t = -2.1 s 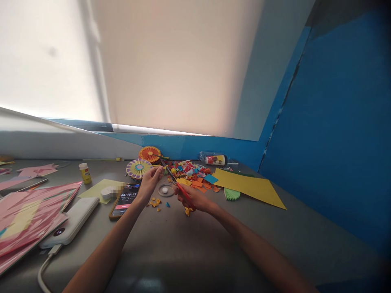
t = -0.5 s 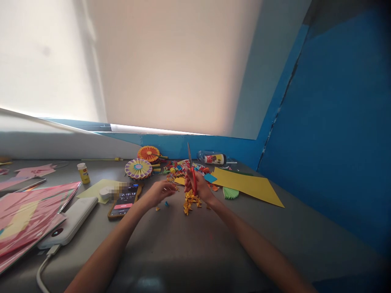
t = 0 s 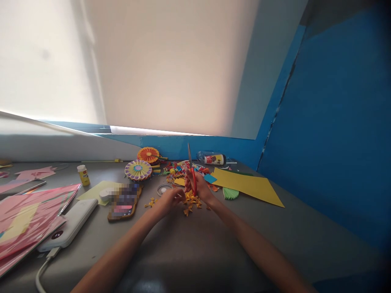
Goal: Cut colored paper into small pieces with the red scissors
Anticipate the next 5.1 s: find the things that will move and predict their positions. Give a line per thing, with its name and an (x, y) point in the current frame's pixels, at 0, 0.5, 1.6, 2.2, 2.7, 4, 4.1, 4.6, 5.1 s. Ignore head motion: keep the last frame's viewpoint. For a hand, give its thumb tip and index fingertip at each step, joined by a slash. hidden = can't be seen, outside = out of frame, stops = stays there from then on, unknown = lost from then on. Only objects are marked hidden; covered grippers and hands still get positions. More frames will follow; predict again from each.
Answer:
left hand: (184, 199)/(186, 201) (177, 181)/(179, 179) (175, 179)/(175, 177) stops
right hand: (187, 172)/(187, 182) (182, 177)/(184, 180) (180, 179)/(182, 178) (181, 179)/(182, 176) (181, 177)/(184, 176) (182, 177)/(183, 176) (181, 177)/(182, 175) (183, 174)/(185, 178) (182, 177)/(185, 180)

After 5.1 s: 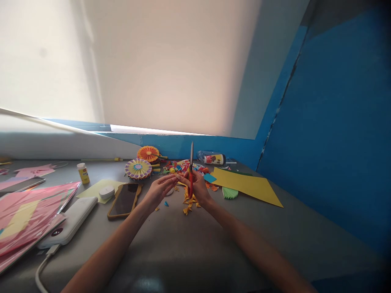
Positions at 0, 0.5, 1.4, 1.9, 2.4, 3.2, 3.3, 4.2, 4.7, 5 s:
red-handled scissors: (191, 170) (192, 170) (176, 183) (188, 174) (192, 171) (175, 182) (175, 181) (176, 185) stops
small yellow paper piece: (178, 177) (180, 179) (165, 166) (172, 175) (178, 178) (165, 168) (164, 167) (166, 170) stops
left hand: (175, 178)/(178, 175) (178, 180)/(182, 178) (165, 168)/(167, 169) (173, 174)/(175, 178) (177, 178)/(181, 182) (166, 169)/(168, 174) (165, 169)/(167, 173) (168, 171)/(167, 179) stops
right hand: (182, 176)/(185, 179) (182, 177)/(184, 179) (171, 202)/(171, 194) (178, 177)/(180, 179) (182, 178)/(186, 177) (175, 201)/(170, 192) (176, 204)/(170, 193) (176, 209)/(168, 195) (168, 200)/(169, 197) unknown

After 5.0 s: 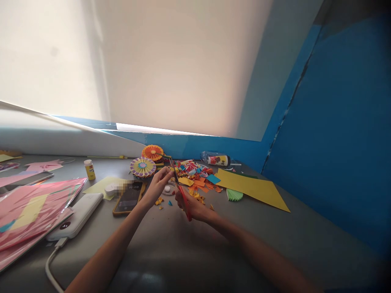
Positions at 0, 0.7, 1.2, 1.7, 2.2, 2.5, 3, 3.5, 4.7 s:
red-handled scissors: (179, 185) (180, 183) (180, 182) (182, 181) (182, 182) (182, 182) (184, 182) (196, 169) (201, 167)
left hand: (174, 171)/(172, 179) (172, 169)/(170, 176) (172, 169)/(169, 177) (172, 169)/(170, 176) (170, 169)/(170, 174) (170, 169)/(170, 174) (166, 168)/(165, 172) (166, 168)/(167, 172) (190, 209)/(192, 206)

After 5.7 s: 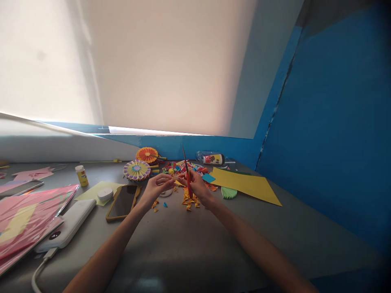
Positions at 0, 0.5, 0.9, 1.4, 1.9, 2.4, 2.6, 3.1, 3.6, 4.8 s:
red-handled scissors: (187, 172) (189, 171) (191, 167) (175, 181) (174, 184) (173, 184) (173, 184) (172, 184) (172, 184) (180, 181)
small yellow paper piece: (175, 179) (177, 182) (171, 177) (160, 166) (164, 170) (163, 169) (163, 169) (161, 168) (160, 168) (158, 172)
left hand: (174, 181)/(175, 179) (173, 184)/(177, 181) (170, 179)/(173, 177) (160, 169)/(160, 167) (164, 172)/(164, 170) (163, 171)/(164, 169) (163, 170)/(162, 169) (160, 169)/(160, 167) (158, 169)/(158, 167) (160, 175)/(160, 177)
right hand: (178, 179)/(181, 177) (179, 179)/(180, 178) (185, 170)/(180, 178) (173, 200)/(170, 191) (170, 198)/(169, 195) (170, 194)/(172, 195) (170, 195)/(173, 196) (169, 194)/(174, 195) (171, 194)/(174, 196) (179, 182)/(179, 190)

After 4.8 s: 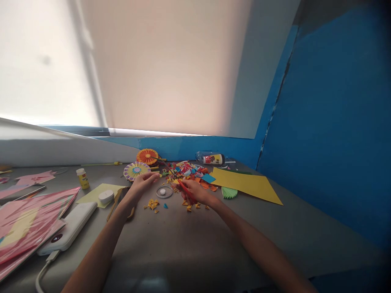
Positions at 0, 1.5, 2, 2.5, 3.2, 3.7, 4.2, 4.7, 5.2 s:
small yellow paper piece: hidden (175, 184) (175, 182) (168, 176) (165, 170) stops
left hand: (160, 177)/(160, 178) (177, 189)/(177, 188) (175, 183)/(176, 183) (169, 179)/(168, 177) (164, 173)/(166, 171) (164, 173)/(167, 172) (166, 173)/(168, 176) (163, 172)/(165, 173) (162, 171)/(163, 171)
right hand: (179, 183)/(179, 191) (177, 181)/(179, 182) (177, 182)/(180, 181) (175, 184)/(180, 187) (173, 203)/(174, 197) (170, 194)/(174, 196) (170, 196)/(172, 197) (172, 195)/(174, 196) (172, 192)/(176, 197)

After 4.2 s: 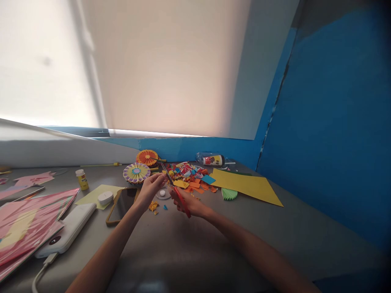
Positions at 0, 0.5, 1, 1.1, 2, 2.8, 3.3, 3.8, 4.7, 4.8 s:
red-handled scissors: (174, 187) (175, 186) (175, 187) (175, 187) (177, 187) (189, 176) (186, 183) (181, 186) (184, 174) (184, 174)
left hand: (166, 174)/(168, 177) (163, 173)/(165, 174) (162, 172)/(163, 172) (161, 172)/(163, 172) (163, 173)/(165, 173) (157, 195)/(152, 197) (161, 191)/(166, 193) (178, 194)/(180, 200) (174, 183)/(170, 184) (172, 182)/(167, 182)
right hand: (170, 197)/(172, 198) (172, 196)/(174, 197) (172, 194)/(176, 198) (172, 193)/(177, 198) (174, 191)/(179, 197) (186, 177)/(188, 184) (183, 198)/(186, 190) (181, 198)/(183, 192) (176, 184)/(179, 186) (176, 183)/(177, 185)

